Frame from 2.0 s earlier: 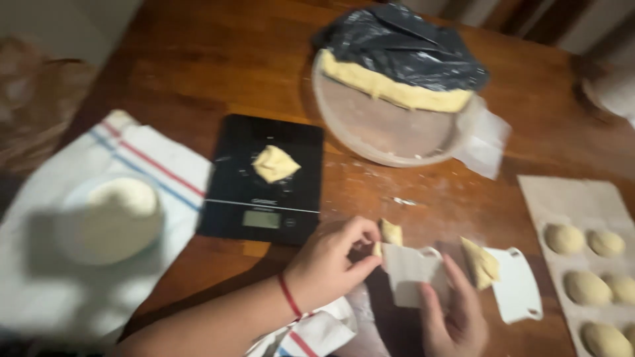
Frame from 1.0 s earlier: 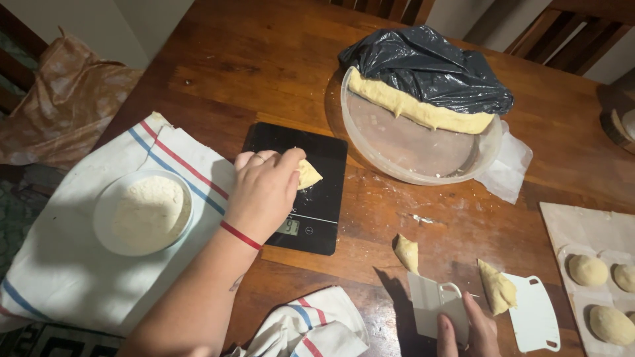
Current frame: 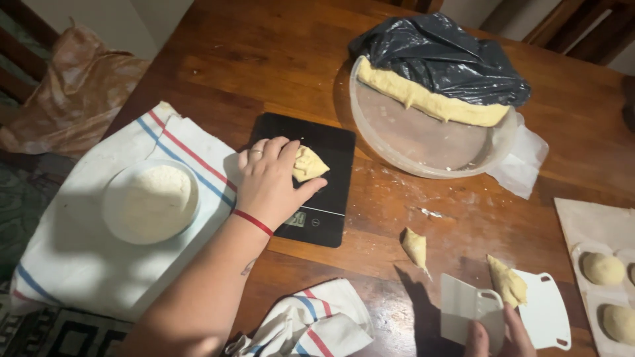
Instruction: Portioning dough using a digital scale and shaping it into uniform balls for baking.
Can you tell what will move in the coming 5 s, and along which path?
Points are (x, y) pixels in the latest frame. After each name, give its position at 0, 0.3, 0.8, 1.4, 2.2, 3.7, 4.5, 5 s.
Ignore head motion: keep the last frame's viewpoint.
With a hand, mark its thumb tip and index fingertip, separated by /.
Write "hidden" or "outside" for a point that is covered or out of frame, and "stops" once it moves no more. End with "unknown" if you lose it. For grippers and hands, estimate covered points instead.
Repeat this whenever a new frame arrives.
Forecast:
white plastic dough scraper: (470, 311) (576, 354) (556, 311) (541, 307) (531, 329) (476, 279) (474, 274) (474, 274)
yellow dough portion: (309, 164) (311, 159) (387, 187) (378, 186) stops
yellow dough portion: (507, 282) (507, 282) (507, 282) (507, 282) (395, 206) (296, 156) stops
small dough wedge: (415, 247) (415, 247) (415, 247) (415, 247) (415, 247) (362, 180) hidden hidden
left hand: (323, 183)/(299, 145) (313, 170)/(306, 142) (387, 201)/(395, 165) (452, 277)/(464, 247) (389, 218)/(399, 198) (364, 191)/(372, 171) (288, 156)/(297, 141) (277, 138)/(280, 131)
right hand: (476, 322)/(509, 309) outside (567, 319)/(590, 300) (556, 319)/(572, 300) (538, 347)/(570, 331) (482, 292)/(510, 272) (481, 283)/(508, 265) (482, 283)/(507, 264)

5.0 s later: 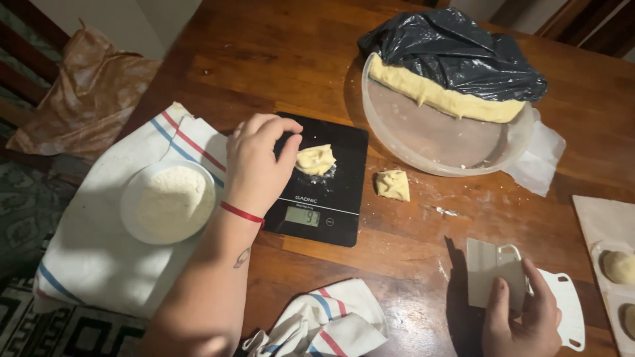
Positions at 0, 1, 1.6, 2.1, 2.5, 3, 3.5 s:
white plastic dough scraper: (494, 274) (458, 251) (309, 152) (301, 171) (471, 244) (499, 263) (517, 263)
yellow dough portion: (315, 160) (315, 160) (293, 165) (315, 161) stops
left hand: (295, 138)/(298, 131) (287, 154)/(287, 146) (289, 166)/(287, 164) (280, 160)/(277, 161) (329, 163)/(330, 158) (404, 258)/(408, 267) (400, 247)/(398, 250)
right hand: (503, 283)/(529, 263) (465, 260)/(491, 236) (319, 158)/(318, 126) (310, 186)/(305, 152) (481, 251)/(500, 228) (510, 270)/(529, 254) (436, 217)/(427, 200)

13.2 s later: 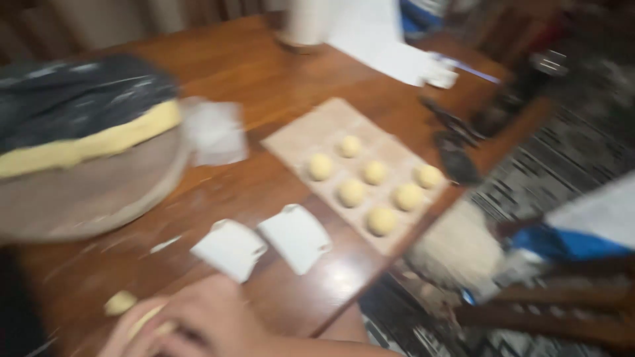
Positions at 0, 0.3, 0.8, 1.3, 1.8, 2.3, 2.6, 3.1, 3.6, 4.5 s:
yellow dough portion: (149, 322) (133, 342) (135, 356) outside outside (206, 312) (196, 329) outside outside outside
left hand: (158, 331)/(186, 313) (126, 311)/(168, 303) (137, 319)/(173, 305) (117, 337)/(151, 315) outside/(134, 306) outside/(10, 356) outside outside outside outside
right hand: (151, 341)/(148, 330) (154, 356)/(159, 330) (163, 352)/(153, 328) outside/(147, 323) (171, 339)/outside (222, 325)/(216, 289) outside/(158, 355) outside outside outside

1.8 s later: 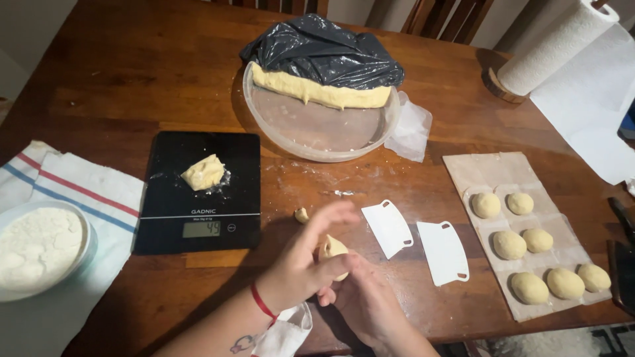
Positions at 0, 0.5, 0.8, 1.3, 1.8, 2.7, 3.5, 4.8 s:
yellow dough portion: (335, 256) (381, 256) (375, 265) (364, 280) (352, 298) (338, 286) hidden (591, 236)
left hand: (348, 256)/(353, 219) (304, 265)/(322, 203) (275, 256)/(293, 224) (281, 265)/(297, 245) (292, 260)/(302, 245) (292, 251)/(299, 239) (294, 256)/(301, 244) unknown
right hand: (351, 258)/(323, 261) (381, 273)/(384, 244) (334, 294)/(327, 262) (320, 320)/(311, 285) (346, 304)/(335, 280) (318, 293)/(317, 260) (309, 312)/(308, 269) (592, 242)/(612, 222)

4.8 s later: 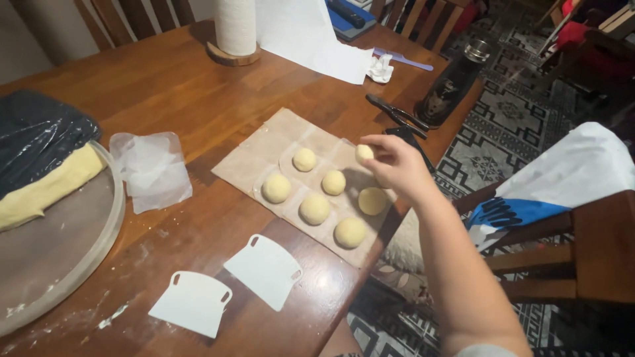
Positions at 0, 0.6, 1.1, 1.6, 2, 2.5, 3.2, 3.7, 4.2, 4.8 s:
yellow dough portion: (364, 154) (354, 153) stops
yellow dough portion: outside outside outside outside outside outside outside (141, 345) outside outside
right hand: (360, 169)/(361, 142) (365, 154)/(355, 128) (332, 204)/(325, 197) outside outside outside outside outside outside outside

